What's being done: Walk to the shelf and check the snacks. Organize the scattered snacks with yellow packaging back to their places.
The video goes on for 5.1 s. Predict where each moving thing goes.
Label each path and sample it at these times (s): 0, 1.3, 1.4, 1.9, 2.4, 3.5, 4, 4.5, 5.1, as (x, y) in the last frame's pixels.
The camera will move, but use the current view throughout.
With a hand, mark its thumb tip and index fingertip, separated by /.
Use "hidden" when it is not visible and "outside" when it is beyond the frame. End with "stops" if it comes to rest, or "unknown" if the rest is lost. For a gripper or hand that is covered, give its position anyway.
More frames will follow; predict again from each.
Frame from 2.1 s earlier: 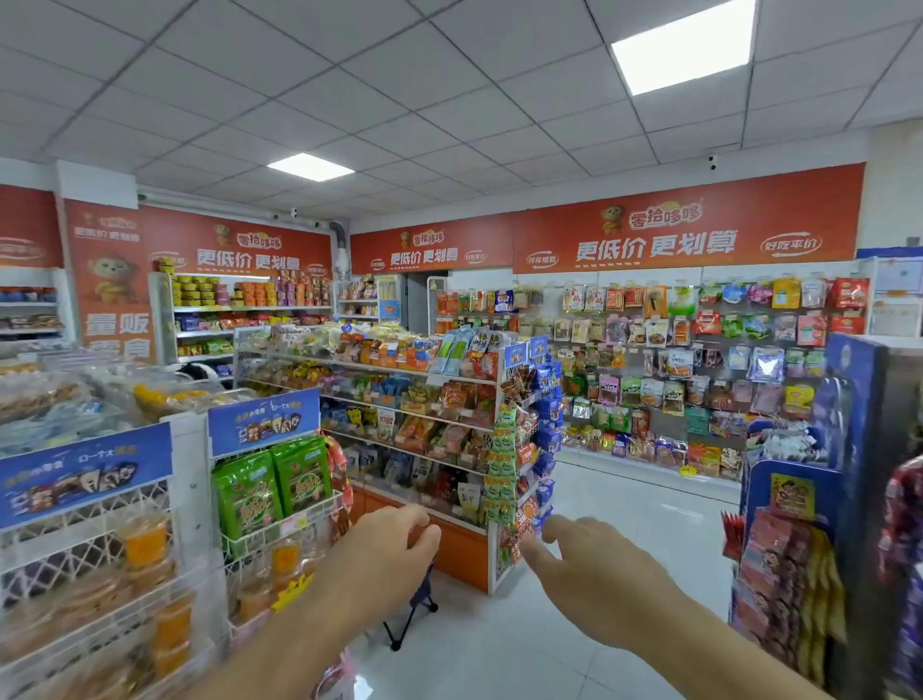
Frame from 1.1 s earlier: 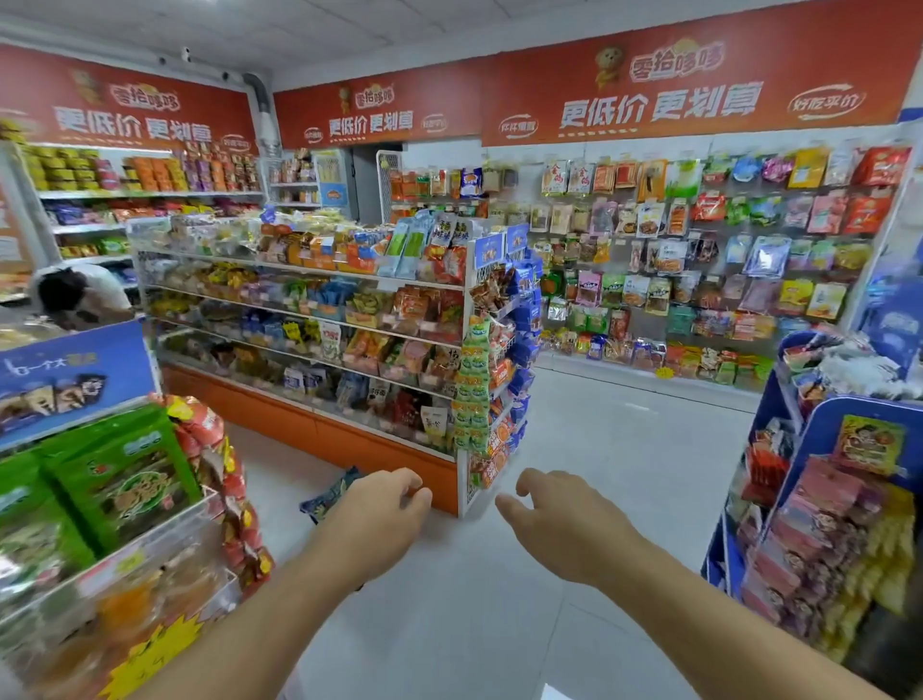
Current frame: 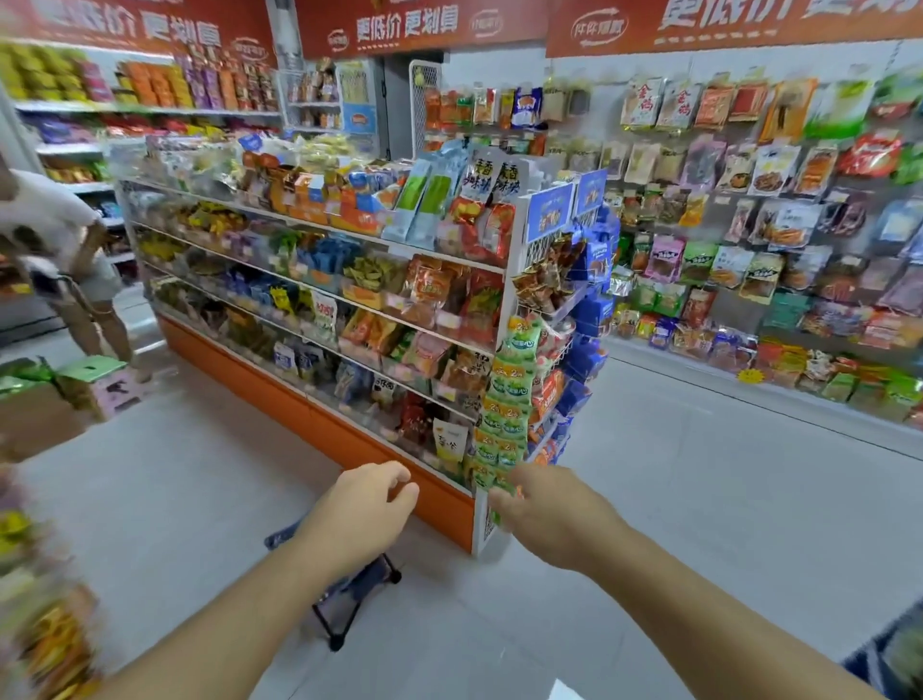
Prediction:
left hand: (414, 480)/(413, 470) (158, 441)/(149, 450) (124, 464)/(118, 479) (42, 575)/(34, 585) (78, 643)/(66, 660) (123, 636)/(96, 655) (69, 680)/(40, 697) (79, 663)/(55, 675) outside
right hand: (490, 482)/(511, 498) (190, 386)/(203, 391) (147, 409)/(157, 415) (34, 535)/(49, 534) (74, 631)/(70, 639) (89, 624)/(64, 637) (31, 696)/outside (36, 660)/(36, 657) (63, 684)/(54, 691)

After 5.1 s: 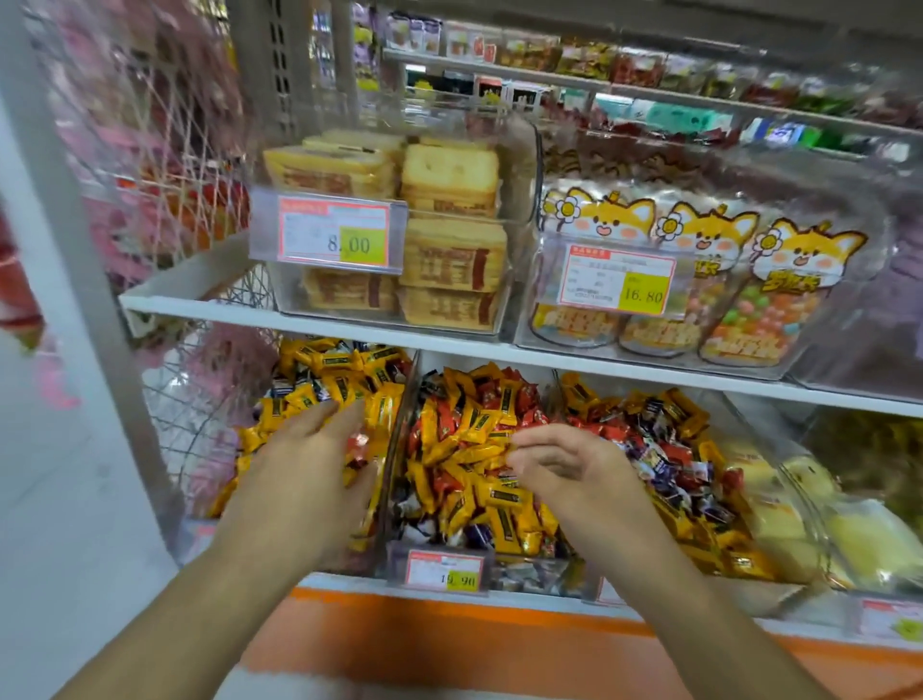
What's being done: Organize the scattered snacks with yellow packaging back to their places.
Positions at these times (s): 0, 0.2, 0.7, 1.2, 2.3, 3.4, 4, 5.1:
red wrapped candy: hidden hidden hidden (579, 431) (453, 429) hidden hidden hidden
red wrapped candy: hidden hidden hidden hidden hidden (628, 437) (607, 440) hidden
left hand: (377, 464)/(361, 398) (442, 462)/(437, 390) (537, 454)/(541, 410) (540, 465)/(545, 432) (462, 446)/(453, 419) (565, 484)/(576, 427) (585, 472)/(584, 429) (595, 497)/(599, 430)
right hand: (514, 453)/(509, 439) (570, 445)/(561, 431) (596, 419)/(596, 398) (596, 424)/(580, 422) (471, 447)/(469, 432) (651, 447)/(626, 421) (620, 439)/(627, 426) (635, 433)/(622, 423)

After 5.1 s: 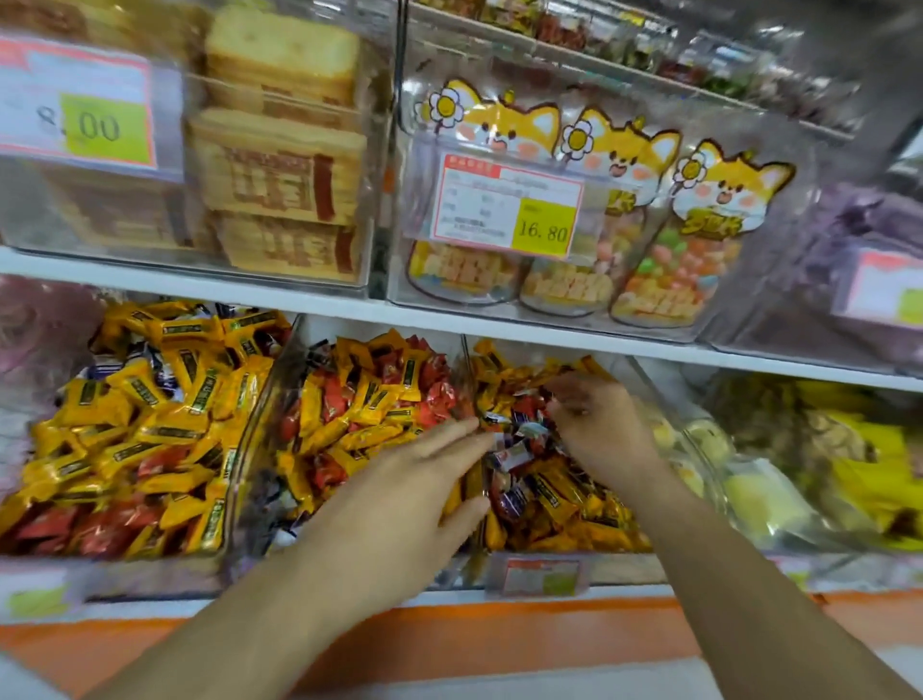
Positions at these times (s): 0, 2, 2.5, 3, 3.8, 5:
red wrapped candy: hidden hidden (543, 401) (292, 458) hidden hidden
right hand: (546, 405)/(533, 395) (515, 386)/(516, 373) (538, 402)/(543, 389) (375, 466)/(381, 453) (555, 444)/(544, 447) (576, 421)/(556, 420)

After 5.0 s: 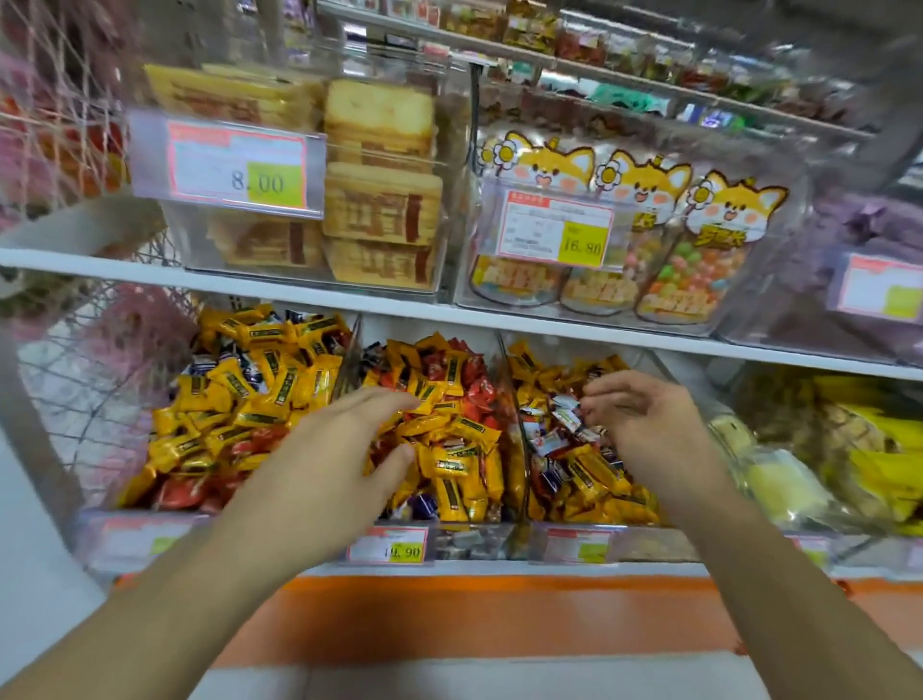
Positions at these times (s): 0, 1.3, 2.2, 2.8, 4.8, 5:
left hand: (417, 442)/(425, 386) (538, 494)/(553, 419) (372, 433)/(367, 392) (466, 464)/(472, 442) (544, 476)/(560, 414) (515, 458)/(525, 390)
right hand: (607, 409)/(589, 408) (577, 430)/(568, 439) (550, 469)/(534, 460) (566, 426)/(553, 422) (560, 415)/(555, 411) (559, 407)/(563, 402)

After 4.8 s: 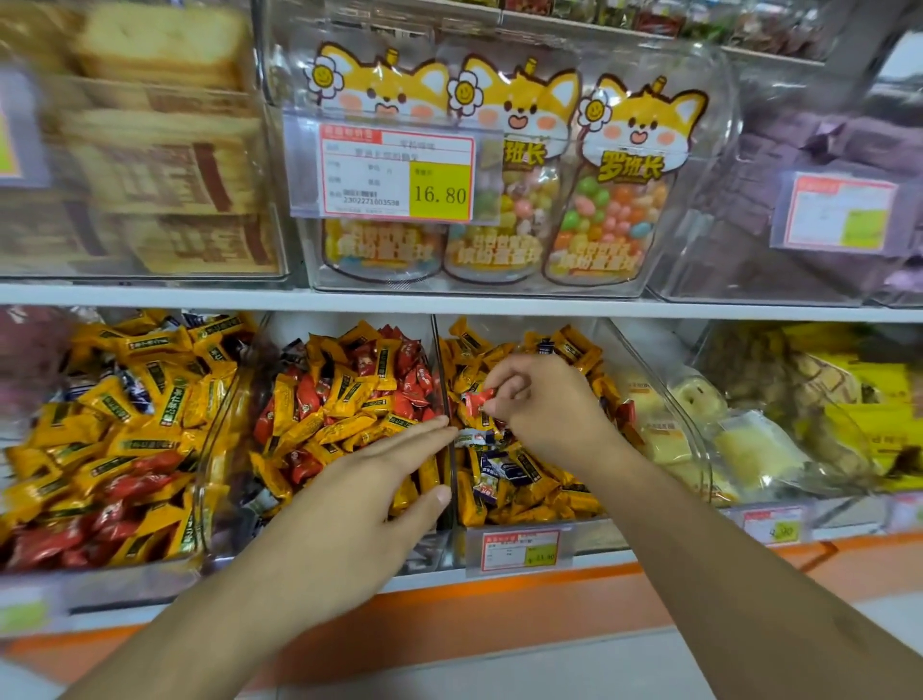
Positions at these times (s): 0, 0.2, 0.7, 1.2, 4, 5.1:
red wrapped candy: (477, 403) (466, 394) (175, 428) hidden hidden hidden
left hand: (455, 483)/(473, 406) (425, 463)/(431, 382) (191, 445)/(177, 381) (387, 479)/(400, 403) (472, 478)/(486, 419) (138, 416)/(155, 377)
right hand: (495, 402)/(488, 399) (479, 396)/(483, 390) (473, 385)/(461, 379) (453, 408)/(443, 399) (588, 401)/(589, 382) (230, 435)/(193, 391)

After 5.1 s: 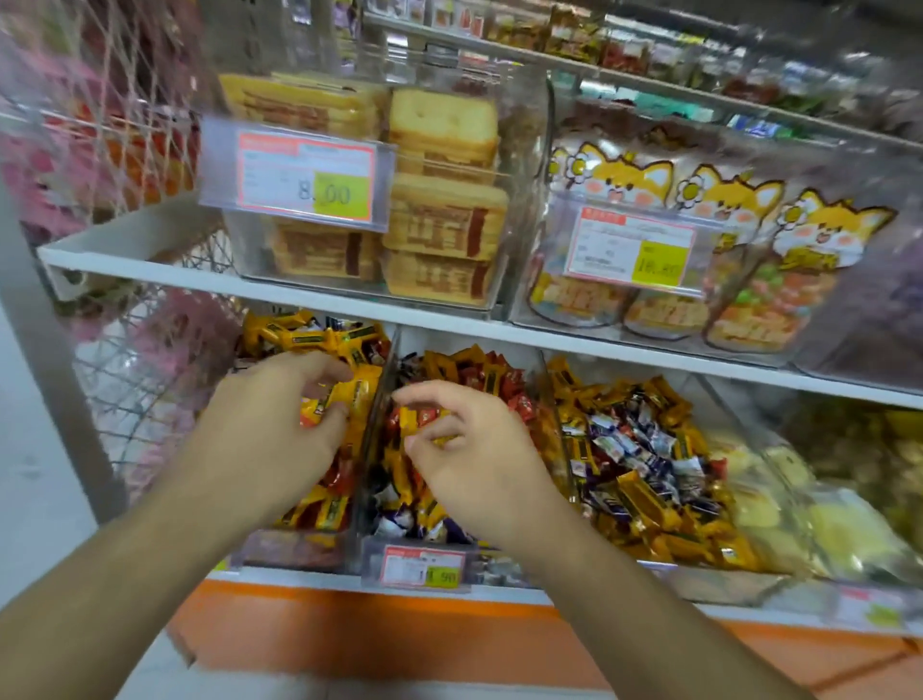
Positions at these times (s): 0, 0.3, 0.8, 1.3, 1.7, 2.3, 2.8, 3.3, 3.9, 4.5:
red wrapped candy: hidden hidden (616, 456) (615, 454) (608, 454) (610, 450) (643, 439) (471, 422) hidden hidden
left hand: (343, 404)/(356, 374) (530, 469)/(544, 412) (617, 490)/(604, 429) (609, 497)/(606, 429) (602, 501)/(607, 431) (602, 504)/(611, 433) (597, 502)/(607, 437) (457, 435)/(457, 427) (363, 422)/(377, 367) (598, 483)/(595, 411)
right hand: (413, 432)/(391, 390) (628, 444)/(609, 424) (642, 460)/(633, 445) (610, 456)/(606, 445) (614, 456)/(601, 452) (611, 453)/(598, 434) (638, 435)/(628, 432) (483, 433)/(482, 415) (444, 416)/(434, 394) (648, 443)/(634, 415)

